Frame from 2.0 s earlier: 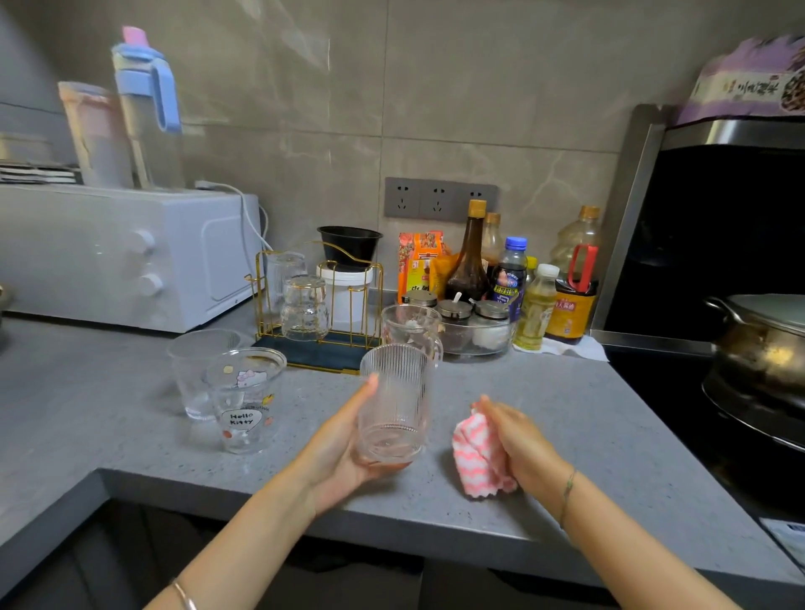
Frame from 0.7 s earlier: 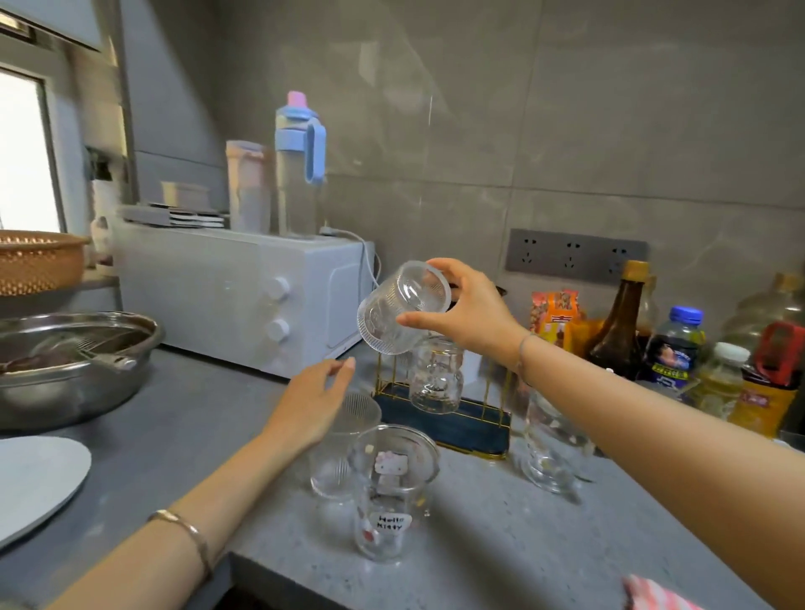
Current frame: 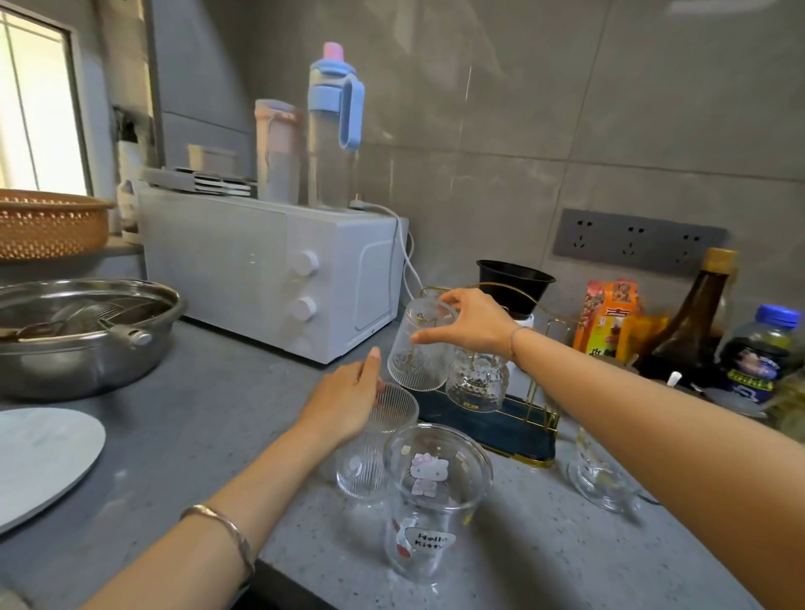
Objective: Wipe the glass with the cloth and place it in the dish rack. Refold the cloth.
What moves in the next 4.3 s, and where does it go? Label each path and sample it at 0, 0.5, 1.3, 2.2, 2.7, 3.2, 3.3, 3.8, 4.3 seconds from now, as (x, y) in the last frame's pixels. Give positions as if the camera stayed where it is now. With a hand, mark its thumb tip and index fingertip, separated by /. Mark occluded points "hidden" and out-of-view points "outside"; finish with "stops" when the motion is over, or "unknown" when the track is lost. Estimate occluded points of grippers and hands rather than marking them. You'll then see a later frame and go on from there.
left hand: (373, 345)/(386, 388) (379, 348)/(388, 383) (515, 358)/(506, 378) outside outside outside outside outside outside
right hand: (411, 336)/(434, 303) (403, 331)/(431, 325) (624, 434)/(591, 400) outside outside outside outside outside outside

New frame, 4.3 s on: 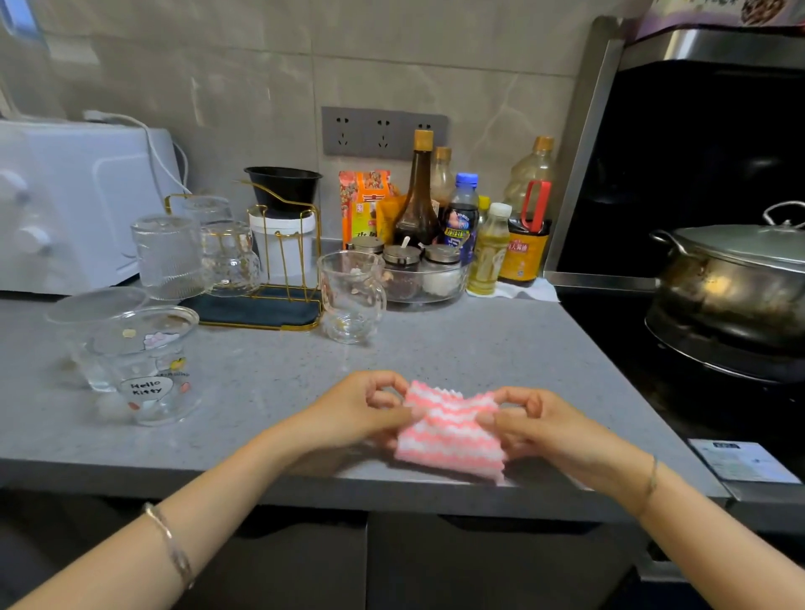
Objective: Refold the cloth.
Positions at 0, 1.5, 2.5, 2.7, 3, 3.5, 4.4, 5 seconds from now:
pink and white striped cloth: (450, 431) (464, 418) (462, 419) (462, 420) (453, 420) (463, 420) (428, 380) (349, 350)
left hand: (424, 411)/(415, 406) (437, 393)/(436, 381) (434, 400)/(455, 359) (430, 392)/(440, 356) (426, 386)/(432, 360) (441, 420)/(436, 402) (412, 340)/(416, 342) (290, 312)/(290, 306)
right hand: (474, 425)/(469, 418) (473, 393)/(479, 395) (464, 401)/(478, 403) (464, 399)/(466, 391) (449, 431)/(462, 403) (478, 384)/(478, 394) (441, 356)/(422, 353) (371, 320)/(349, 317)

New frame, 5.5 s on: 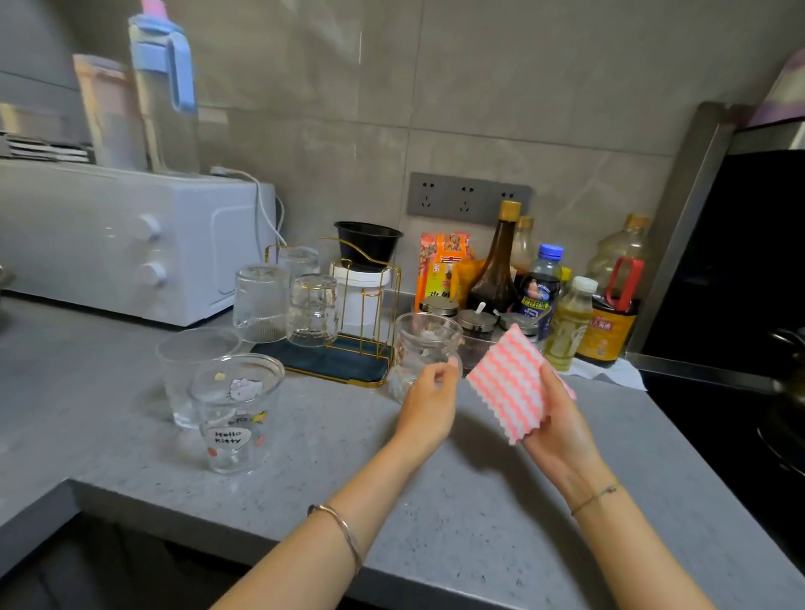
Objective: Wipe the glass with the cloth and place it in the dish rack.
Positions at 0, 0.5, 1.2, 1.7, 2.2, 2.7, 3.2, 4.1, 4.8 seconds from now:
pink and white striped cloth: (513, 382) (519, 392) (473, 402) (389, 410) (391, 410) (539, 350) (607, 276) (517, 376) (554, 308)
Hello Kitty glass: (235, 414) (235, 414) (235, 414) (235, 414) (244, 404) (399, 307) (545, 308) (511, 298) (515, 340)
clear glass mug with handle: (425, 355) (441, 357) (416, 399) stops
left hand: (451, 357)/(453, 369) (443, 364)/(444, 379) (394, 392)/(376, 353) (278, 414)/(198, 346) (285, 421)/(221, 383) (400, 286)/(440, 291) (526, 286)/(583, 293) (473, 289)/(557, 306) (477, 307)/(540, 315)
right hand: (537, 364)/(511, 350) (546, 368)/(508, 357) (504, 377)/(453, 362) (413, 379)/(378, 370) (413, 381)/(383, 373) (594, 321)/(542, 291) (602, 289)/(599, 215) (509, 404)/(479, 339) (553, 328)/(535, 268)

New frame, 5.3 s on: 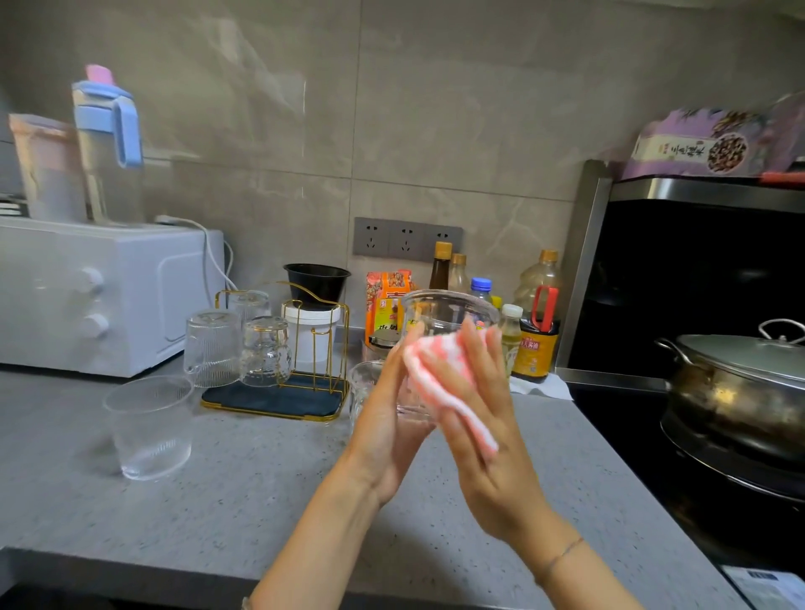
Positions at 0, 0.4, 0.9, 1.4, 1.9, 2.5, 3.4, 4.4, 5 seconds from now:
pink and white striped cloth: (447, 381) (436, 365) (426, 384) (417, 385) (449, 357) (420, 432) (429, 419) (423, 428) (495, 314)
Hello Kitty glass: (443, 352) (421, 361) (427, 350) (409, 363) (423, 372) (416, 367) (415, 374) (416, 354) (418, 407)
left hand: (414, 341)/(462, 344) (393, 340)/(449, 344) (398, 338)/(445, 336) (381, 341)/(443, 353) (395, 346)/(449, 357) (388, 342)/(451, 363) (385, 348)/(447, 366) (397, 329)/(463, 353) (396, 381)/(441, 366)
right hand: (443, 392)/(424, 341) (437, 382)/(418, 327) (426, 396)/(406, 339) (416, 404)/(409, 339) (459, 356)/(456, 294) (422, 440)/(417, 369) (417, 421)/(427, 347) (415, 430)/(409, 363) (487, 282)/(473, 307)

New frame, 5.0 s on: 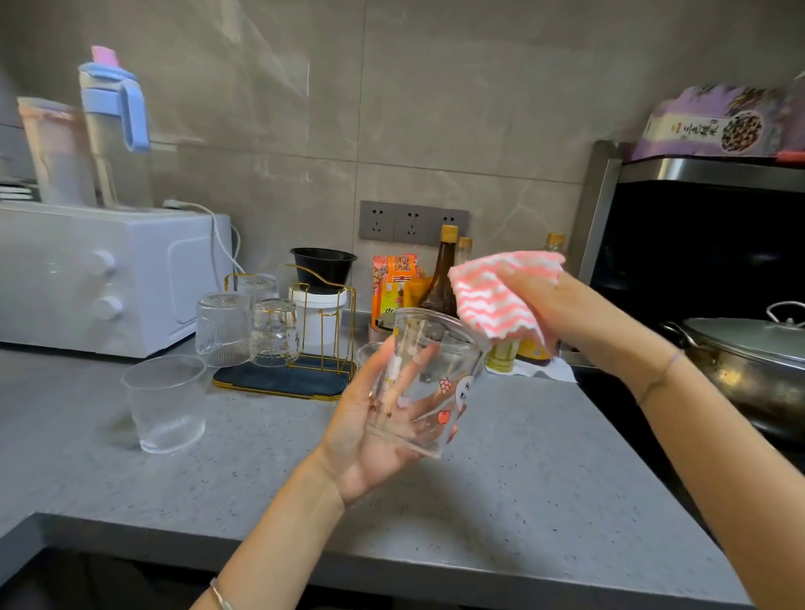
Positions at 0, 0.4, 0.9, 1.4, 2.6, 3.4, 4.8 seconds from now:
pink and white striped cloth: (501, 293) (463, 340) (463, 371) (448, 406) (451, 383) (451, 402) (460, 390)
Hello Kitty glass: (425, 382) (433, 382) (439, 381) (444, 401) (442, 382) (447, 400) (447, 393)
left hand: (404, 356)/(448, 344) (419, 349)/(463, 369) (394, 339)/(454, 376) (428, 352)/(418, 377) (418, 357)/(417, 336) (432, 380)/(426, 350) (410, 352)/(420, 367)
right hand: (494, 261)/(480, 286) (445, 295)/(430, 339) (445, 390)/(444, 368) (418, 416)/(405, 400) (431, 384)/(414, 367) (442, 385)/(415, 371) (416, 411)/(416, 374)

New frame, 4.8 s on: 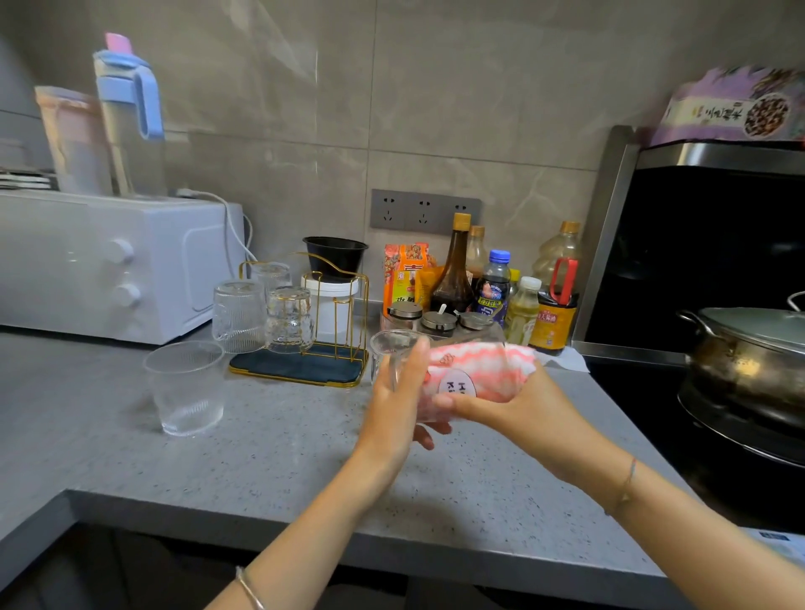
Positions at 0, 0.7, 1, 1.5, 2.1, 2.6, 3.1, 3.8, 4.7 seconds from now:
pink and white striped cloth: (478, 374) (483, 364) (477, 372) (470, 383) (470, 376) (490, 367) (507, 333) (456, 385) (416, 375)
Hello Kitty glass: (463, 377) (462, 368) (459, 369) (466, 384) (464, 380) (462, 372) (449, 394) (416, 319) (400, 312)
left hand: (427, 336)/(435, 353) (418, 323)/(455, 353) (424, 333)/(430, 343) (446, 378)/(441, 335) (441, 352)/(442, 349) (455, 373)/(439, 326) (432, 347)/(472, 370) (385, 310)/(432, 321) (382, 286)/(462, 329)
right hand: (435, 394)/(434, 357) (445, 382)/(446, 353) (437, 396)/(428, 361) (460, 365)/(447, 358) (449, 398)/(435, 356) (463, 375)/(450, 356) (453, 359)/(461, 319) (464, 378)/(414, 375) (412, 404)/(398, 343)

